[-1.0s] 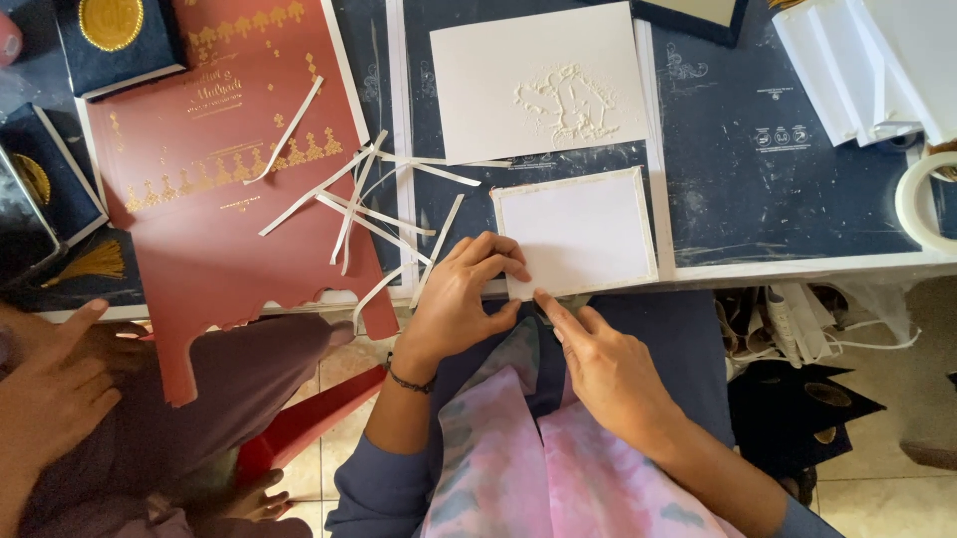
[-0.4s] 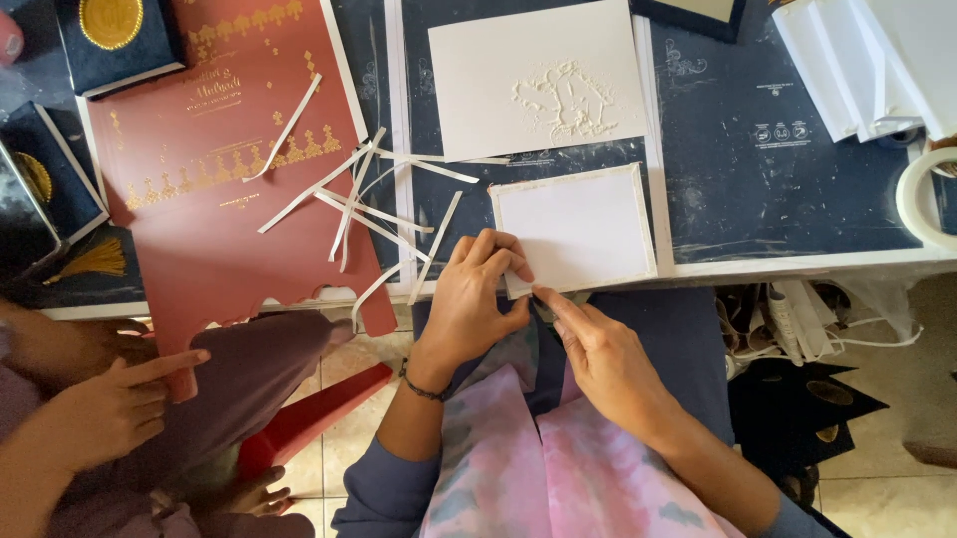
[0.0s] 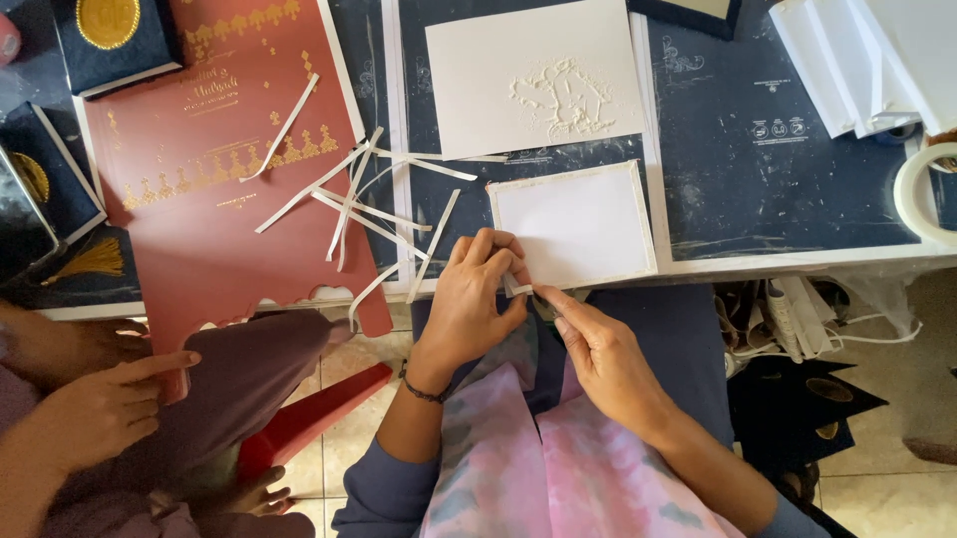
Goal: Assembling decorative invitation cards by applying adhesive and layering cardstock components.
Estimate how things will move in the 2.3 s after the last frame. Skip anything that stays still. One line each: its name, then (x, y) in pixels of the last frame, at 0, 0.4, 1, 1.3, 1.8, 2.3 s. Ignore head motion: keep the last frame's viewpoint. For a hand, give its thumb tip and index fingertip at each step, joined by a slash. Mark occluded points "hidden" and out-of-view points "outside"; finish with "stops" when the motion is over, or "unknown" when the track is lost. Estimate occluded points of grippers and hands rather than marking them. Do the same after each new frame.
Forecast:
small pink craft knife: (544, 309) (549, 313) (559, 302) (566, 303) (669, 273) (665, 271)
left hand: (522, 300)/(519, 284) (521, 302)/(512, 288) (526, 295)/(513, 292) (524, 295)/(512, 293) (530, 290)/(528, 288) (569, 296)/(560, 295)
right hand: (553, 318)/(528, 284) (563, 329)/(539, 294) (573, 324)/(557, 282) (582, 327)/(567, 283) (637, 277)/(658, 248) (649, 270)/(654, 256)

